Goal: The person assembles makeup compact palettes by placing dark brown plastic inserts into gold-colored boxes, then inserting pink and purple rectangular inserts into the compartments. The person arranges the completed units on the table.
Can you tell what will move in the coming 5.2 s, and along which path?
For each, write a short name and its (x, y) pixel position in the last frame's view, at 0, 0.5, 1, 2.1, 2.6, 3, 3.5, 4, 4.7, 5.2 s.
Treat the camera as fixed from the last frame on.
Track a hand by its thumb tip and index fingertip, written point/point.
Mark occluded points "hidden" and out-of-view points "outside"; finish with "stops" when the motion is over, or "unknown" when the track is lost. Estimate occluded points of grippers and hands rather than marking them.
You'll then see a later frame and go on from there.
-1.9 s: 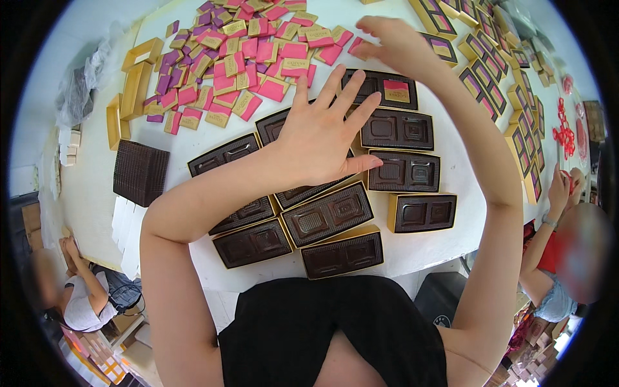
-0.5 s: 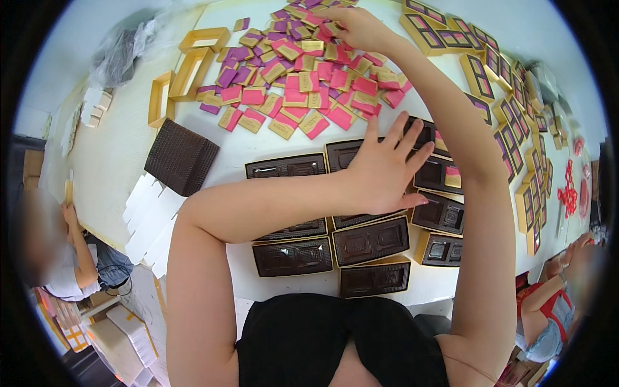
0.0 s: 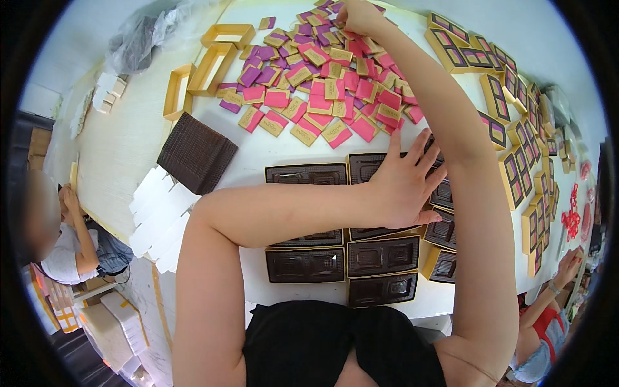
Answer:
gold box with brown tray: (435, 155) (435, 155) (435, 155) (435, 155) (435, 155) (435, 155) (435, 155) (435, 155) (435, 155) (498, 142)
gold box with brown tray: (443, 193) (443, 193) (443, 193) (443, 193) (443, 193) (443, 193) (443, 193) (443, 193) (465, 191) (496, 175)
purple and gold rectangular insert: hidden (389, 30) (454, 166) (447, 153) (437, 149) (446, 152) (446, 152) (446, 152) (446, 152) (492, 133)
purple and gold rectangular insert: hidden hidden hidden hidden hidden hidden (387, 29) (442, 113) (468, 192) (495, 169)
left hand: (437, 216)/(446, 163) (436, 217)/(450, 162) (429, 215)/(441, 172) (428, 215)/(439, 172) (431, 215)/(438, 170) (432, 220)/(442, 178) (434, 217)/(444, 175) (430, 220)/(449, 178) (417, 224)/(430, 192) (417, 246)/(446, 216)
right hand: (343, 24)/(342, 17) (388, 35)/(381, 30) (451, 169)/(454, 138) (453, 143)/(456, 152) (447, 154)/(443, 143) (393, 23)/(400, 21) (387, 29)/(390, 23) (451, 104)/(440, 94) (452, 209)/(446, 178) (480, 157)/(487, 131)

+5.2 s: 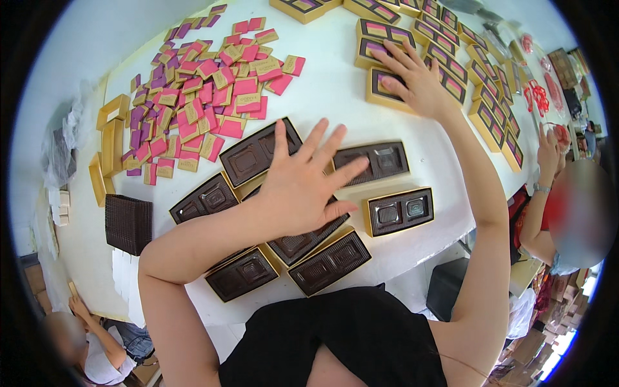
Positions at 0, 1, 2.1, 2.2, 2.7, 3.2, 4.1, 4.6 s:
gold box with brown tray: (385, 55) (366, 47) stops
gold box with brown tray: (395, 89) (391, 69) stops
gold box with brown tray: (371, 163) (335, 146) (313, 110) (315, 112) (315, 112) (327, 109) (336, 34) (336, 34)
gold box with brown tray: (259, 152) (262, 142) (246, 134) (245, 133) (242, 134) (242, 134) (261, 135) (271, 131)
gold box with brown tray: (308, 235) (303, 219) (303, 209) stops
purple and gold rectangular insert: (387, 83) (384, 61) hidden hidden hidden hidden hidden hidden
purple and gold rectangular insert: hidden (218, 14) (329, 88) (329, 87) (336, 89) hidden hidden hidden
pink and gold rectangular insert: hidden hidden (292, 66) (292, 66) (290, 67) (326, 114) (331, 71) (334, 45)
pink and gold rectangular insert: hidden hidden hidden hidden hidden hidden (298, 67) (292, 123)
left hand: (348, 207)/(362, 161) (348, 197)/(347, 144) (334, 167)/(318, 113) (332, 167)/(317, 112) (332, 164)/(303, 100) (334, 163)/(291, 101) (344, 179)/(307, 101) (315, 205)/(272, 131)
right hand: (380, 81)/(373, 52) (214, 23)/(210, 17) (343, 116)/(327, 90) (340, 101)/(325, 81) (320, 76)/(297, 67) (352, 124)/(322, 118) (309, 74)/(293, 59) (313, 141)/(300, 115)

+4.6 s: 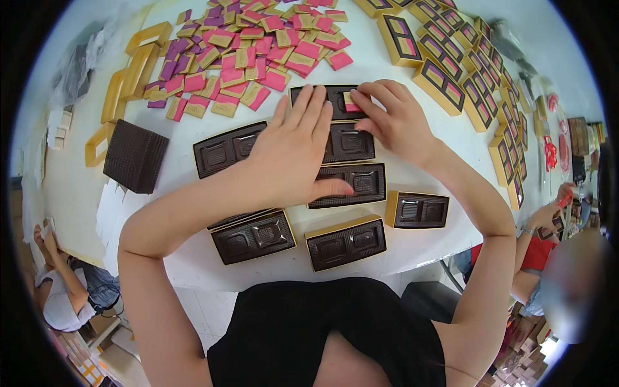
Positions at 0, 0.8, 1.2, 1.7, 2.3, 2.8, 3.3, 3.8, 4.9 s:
purple and gold rectangular insert: hidden outside (296, 6) (303, 104) stops
purple and gold rectangular insert: hidden hidden hidden hidden outside (358, 152) (347, 136) (352, 139) (352, 139)
pink and gold rectangular insert: hidden hidden hidden hidden hidden hidden hidden (329, 39) (318, 139)
pink and gold rectangular insert: (339, 60) (339, 60) (339, 60) (339, 60) (339, 60) (339, 60) (339, 60) (339, 60) (360, 48)
left hand: (345, 186)/(324, 103) (344, 185)/(330, 113) (346, 180)/(328, 113) (334, 174)/(310, 132) (328, 174)/(304, 135) (334, 169)/(314, 127) (333, 171)/(311, 130) (334, 171)/(310, 127) (316, 209)/(321, 187)
right hand: (358, 125)/(354, 97) outside (306, 9)/outside (329, 135)/(313, 102) outside (374, 141)/(350, 130) (360, 174)/(355, 141) (345, 48)/(339, 36) (365, 37)/(354, 37)

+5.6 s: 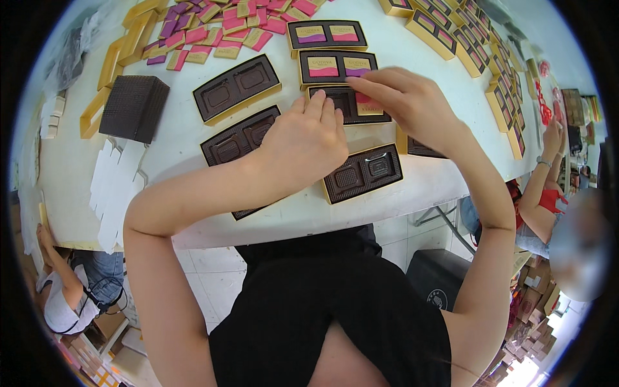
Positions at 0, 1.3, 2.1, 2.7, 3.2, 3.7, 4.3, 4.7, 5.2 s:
gold box with brown tray: (422, 146) (422, 146) (422, 146) (422, 146) (422, 146) (422, 146) (344, 43) (333, 41) (334, 50)
gold box with brown tray: (327, 36) (327, 36) (327, 36) (327, 36) (327, 36) (409, 34) (428, 32) stops
gold box with brown tray: (338, 67) (338, 67) (338, 67) (338, 67) (338, 67) (410, 56) (438, 57) stops
gold box with brown tray: (349, 104) (355, 107) (348, 106) (355, 108) (354, 106) (419, 90) (444, 85) stops
gold box with brown tray: (363, 173) (363, 173) (363, 173) (363, 173) (363, 173) (365, 156) hidden hidden hidden
purple and gold rectangular insert: (310, 34) (310, 34) (310, 34) (310, 34) (310, 34) (400, 28) hidden hidden hidden
pink and gold rectangular insert: (322, 67) (322, 67) (322, 67) (322, 67) (322, 67) (404, 52) hidden hidden hidden
purple and gold rectangular insert: hidden outside (285, 32) (343, 111) (339, 111) (406, 83) hidden hidden hidden
pink and gold rectangular insert: hidden hidden hidden hidden hidden hidden outside outside (349, 41)
left hand: (322, 139)/(331, 111) (334, 141)/(339, 112) (329, 150)/(332, 134) (320, 158)/(328, 138) (332, 160)/(331, 142) (383, 218)/(419, 180) (315, 104)/(339, 71) (307, 110)/(326, 70) (302, 114)/(330, 76)
right hand: (378, 107)/(354, 85) outside (352, 102)/(345, 82) (386, 136)/(358, 112) (353, 120)/(328, 89) (403, 74)/(397, 43) (390, 45)/(381, 20) (335, 6)/outside (369, 61)/(357, 42)

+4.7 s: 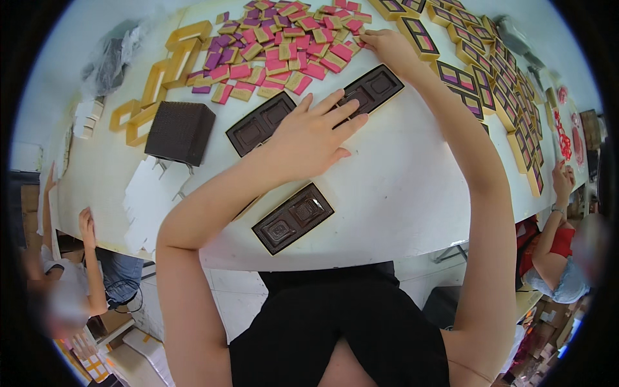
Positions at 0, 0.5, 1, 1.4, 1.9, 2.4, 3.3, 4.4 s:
pink and gold rectangular insert: (362, 40) (384, 93) (384, 93) (384, 93) (384, 93) (384, 93) (384, 93) (374, 87)
pink and gold rectangular insert: hidden hidden (345, 51) (361, 61) (335, 124) (327, 128) (332, 122) (332, 122)
left hand: (343, 153)/(362, 116) (338, 156)/(366, 123) (346, 155)/(362, 113) (317, 160)/(317, 108) (319, 158)/(303, 92) (318, 158)/(316, 104) (315, 156)/(315, 103) (322, 160)/(319, 105)
right hand: (370, 47)/(362, 37) (402, 108)/(391, 89) (347, 51)/(336, 44) (360, 55)/(354, 51) (347, 115)/(320, 119) (358, 140)/(337, 126) (366, 38)/(350, 30) (370, 123)/(354, 87)

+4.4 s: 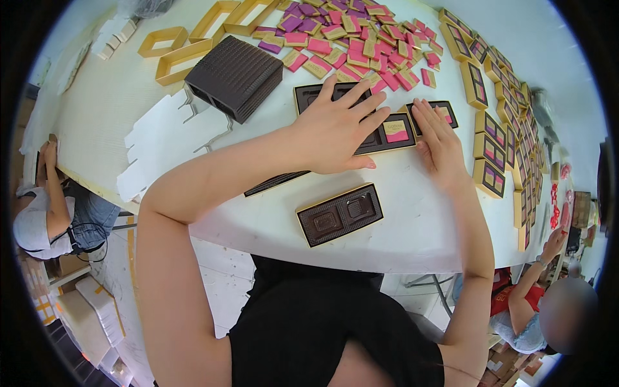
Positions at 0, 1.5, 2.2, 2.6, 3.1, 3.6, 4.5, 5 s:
gold box with brown tray: (432, 116) (465, 120) (465, 120) (465, 120) (465, 120) (465, 120) (465, 120) hidden
gold box with brown tray: (381, 134) (381, 134) (387, 133) (445, 139) stops
gold box with brown tray: (331, 97) (331, 97) (331, 97) (346, 103) (341, 100) (340, 102) (342, 100) (349, 108)
gold box with brown tray: (278, 180) (278, 180) (278, 180) (284, 176) (317, 148) (325, 146) (337, 138) (347, 148)
pink and gold rectangular insert: (444, 115) (474, 129) (474, 129) (474, 129) (474, 129) (474, 129) (474, 129) hidden
purple and gold rectangular insert: hidden (389, 118) hidden hidden (442, 132) (442, 132) (442, 132) hidden
pink and gold rectangular insert: hidden hidden hidden hidden hidden (374, 46) (358, 136) (366, 147)
left hand: (369, 163)/(383, 110) (357, 152)/(376, 87) (362, 155)/(375, 68) (341, 168)/(356, 104) (330, 150)/(339, 104) (320, 119)/(330, 108) (328, 125)/(339, 112) (333, 136)/(348, 124)
right hand: (416, 142)/(416, 106) (389, 107)/(384, 103) (367, 166)/(368, 126) (418, 90)/(425, 73) (370, 103)/(355, 91) (369, 49)/(366, 37) (345, 181)/(351, 136) (321, 28)/(312, 15)

